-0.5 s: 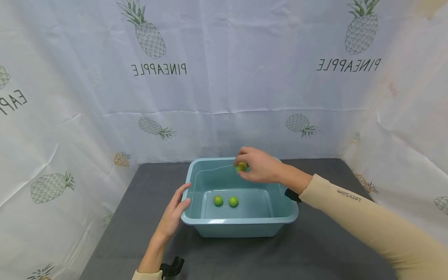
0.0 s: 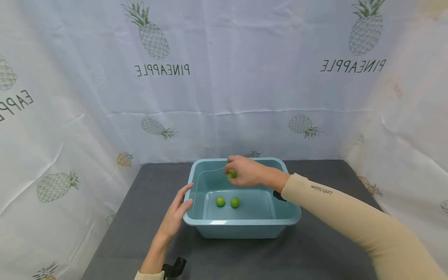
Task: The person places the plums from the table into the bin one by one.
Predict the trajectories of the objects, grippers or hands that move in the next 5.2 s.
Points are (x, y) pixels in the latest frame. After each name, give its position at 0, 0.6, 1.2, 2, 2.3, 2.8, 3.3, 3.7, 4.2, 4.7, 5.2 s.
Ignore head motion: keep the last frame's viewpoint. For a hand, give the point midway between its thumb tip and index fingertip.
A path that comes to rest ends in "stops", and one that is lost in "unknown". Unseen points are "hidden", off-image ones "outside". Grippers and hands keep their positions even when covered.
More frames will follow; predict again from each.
green plum: (232, 173) (223, 188) (220, 203) (258, 210) stops
right hand: (226, 181) (220, 196) (218, 208) (220, 191) (225, 179) (249, 167) (278, 165) (292, 169) (299, 180) (301, 191) (299, 197)

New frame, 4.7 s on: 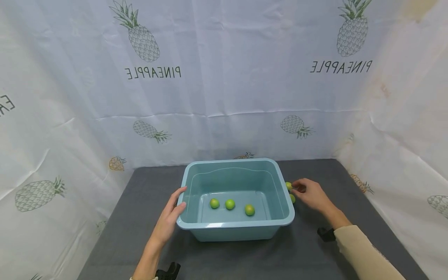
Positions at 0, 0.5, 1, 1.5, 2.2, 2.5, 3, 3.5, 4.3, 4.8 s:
green plum: (293, 199) (292, 198) (292, 198) (294, 195) (293, 187) (295, 183) (292, 176) (276, 170) (237, 170) (221, 175)
right hand: (294, 191) (293, 197) (292, 199) (294, 196) (296, 187) (297, 183) (293, 175) (276, 170) (238, 170) (222, 175)

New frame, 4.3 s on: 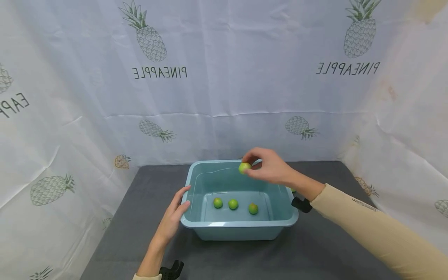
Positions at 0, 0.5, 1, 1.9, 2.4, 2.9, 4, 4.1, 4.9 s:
green plum: (245, 168) (229, 173) (220, 185) (219, 204) (247, 219) stops
right hand: (243, 170) (227, 174) (218, 187) (217, 208) (218, 195) (227, 181) (273, 167) (278, 167) (294, 173)

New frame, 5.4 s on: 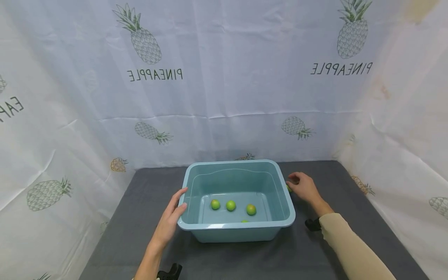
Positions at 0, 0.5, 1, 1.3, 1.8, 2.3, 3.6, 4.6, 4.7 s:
green plum: (289, 188) (289, 187) (289, 186) (291, 186) (291, 184) (289, 179) (269, 165) (229, 167) (226, 168)
right hand: (290, 181) (290, 186) (289, 187) (292, 186) (292, 184) (290, 179) (269, 166) (227, 169) (224, 169)

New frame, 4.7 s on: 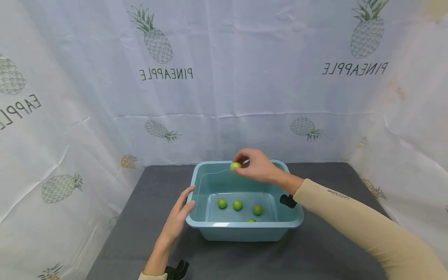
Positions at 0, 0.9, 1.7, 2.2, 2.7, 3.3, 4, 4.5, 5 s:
green plum: (235, 167) (222, 186) (214, 220) hidden hidden hidden hidden hidden hidden
right hand: (233, 168) (219, 189) (217, 194) (229, 173) (249, 161) (281, 168) (309, 174) (319, 178) (325, 184)

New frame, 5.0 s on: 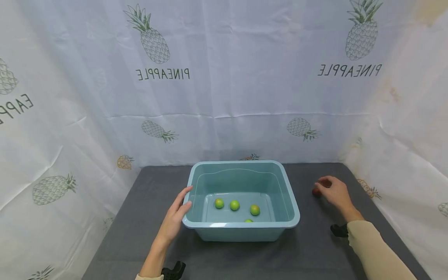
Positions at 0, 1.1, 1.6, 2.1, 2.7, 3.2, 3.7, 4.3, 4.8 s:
dark red plum: (317, 191) (317, 189) (314, 190) (309, 187) (302, 180) (296, 174) (279, 170) (254, 169) (237, 173)
right hand: (321, 184) (319, 190) (316, 190) (309, 187) (304, 180) (295, 175) (277, 171) (251, 171) (233, 177)

